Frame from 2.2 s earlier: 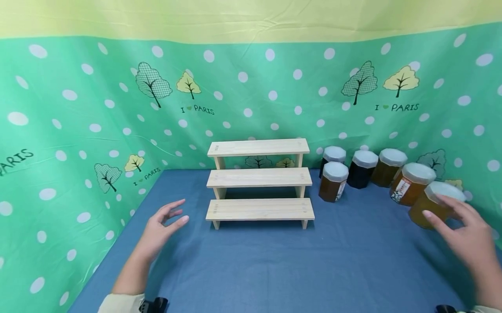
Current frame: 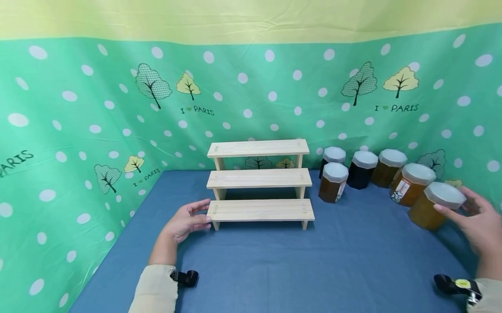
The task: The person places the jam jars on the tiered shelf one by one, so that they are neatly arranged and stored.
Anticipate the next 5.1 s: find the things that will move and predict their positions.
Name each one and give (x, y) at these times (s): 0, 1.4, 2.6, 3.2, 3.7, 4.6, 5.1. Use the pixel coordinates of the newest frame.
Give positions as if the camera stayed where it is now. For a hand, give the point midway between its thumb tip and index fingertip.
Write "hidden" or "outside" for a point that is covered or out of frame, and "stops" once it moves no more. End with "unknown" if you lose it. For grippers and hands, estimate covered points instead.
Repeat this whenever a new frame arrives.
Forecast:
golden yellow jam jar with pale lid: (436, 206) (425, 203) (392, 199) (375, 198) (359, 196) (328, 190) (311, 180)
right hand: (454, 197) (440, 190) (402, 186) (384, 184) (367, 181) (332, 174) (312, 162)

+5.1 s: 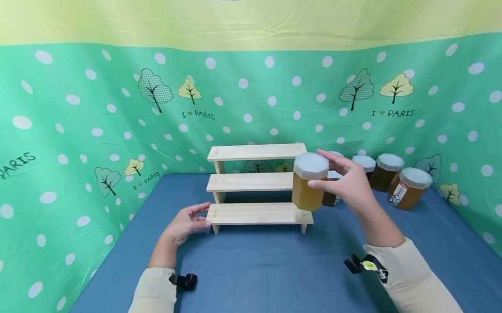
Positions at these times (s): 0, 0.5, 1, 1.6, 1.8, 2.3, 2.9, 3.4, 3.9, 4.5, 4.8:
golden yellow jam jar with pale lid: (310, 181) (290, 168) (271, 152) (249, 137) (242, 133) (232, 133) (234, 135) (234, 135) (231, 134) stops
right hand: (311, 165) (290, 151) (270, 135) (245, 119) (239, 117) (230, 116) (231, 120) (236, 132) (233, 132) (235, 136) (241, 139)

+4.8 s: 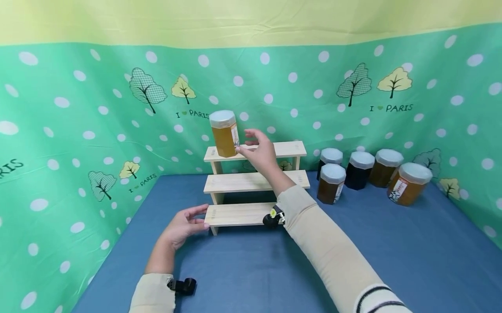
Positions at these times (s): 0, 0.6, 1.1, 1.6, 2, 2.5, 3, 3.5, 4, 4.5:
right hand: (238, 138) (245, 146) (254, 152) (272, 158) (283, 164) (301, 167) (324, 171) (340, 175) (341, 179) (338, 181)

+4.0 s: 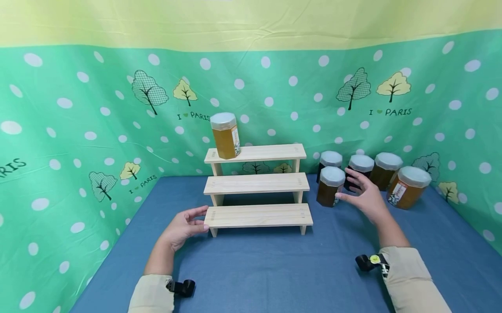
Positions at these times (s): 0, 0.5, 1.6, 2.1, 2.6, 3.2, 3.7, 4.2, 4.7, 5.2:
brown jam jar with pale lid: (330, 186) (330, 186) (329, 187) (330, 187) (331, 182) (333, 178) (331, 174) (330, 172) (320, 172) (314, 167)
right hand: (341, 182) (337, 183) (336, 180) (337, 179) (340, 174) (342, 170) (341, 165) (339, 163) (330, 162) (323, 155)

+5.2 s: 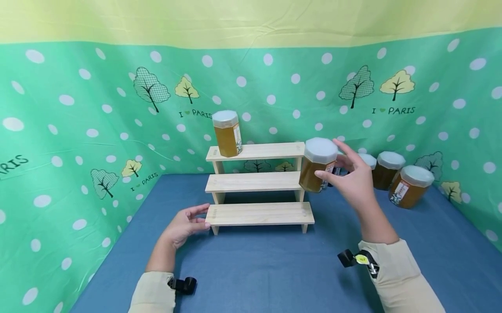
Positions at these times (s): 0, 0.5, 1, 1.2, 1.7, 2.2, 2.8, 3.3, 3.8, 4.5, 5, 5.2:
brown jam jar with pale lid: (317, 165) (309, 158) (298, 150) (292, 148) (284, 140) (278, 135) (273, 131) stops
right hand: (325, 154) (316, 145) (303, 136) (296, 134) (288, 125) (281, 121) (274, 119) (274, 120) (279, 126) (289, 139) (302, 147) (308, 149)

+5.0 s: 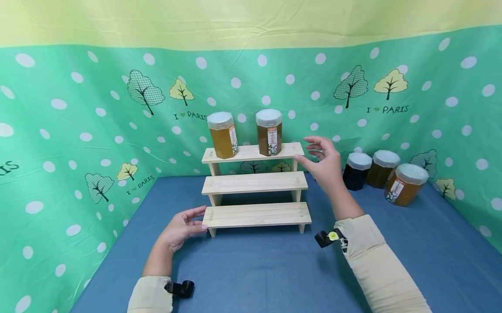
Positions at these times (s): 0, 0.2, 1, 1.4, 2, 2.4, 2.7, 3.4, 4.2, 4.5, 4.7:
right hand: (297, 147) (304, 149) (323, 160) (340, 167) (366, 172) (386, 173) (397, 173) (423, 177) (421, 180) (415, 178) (413, 179)

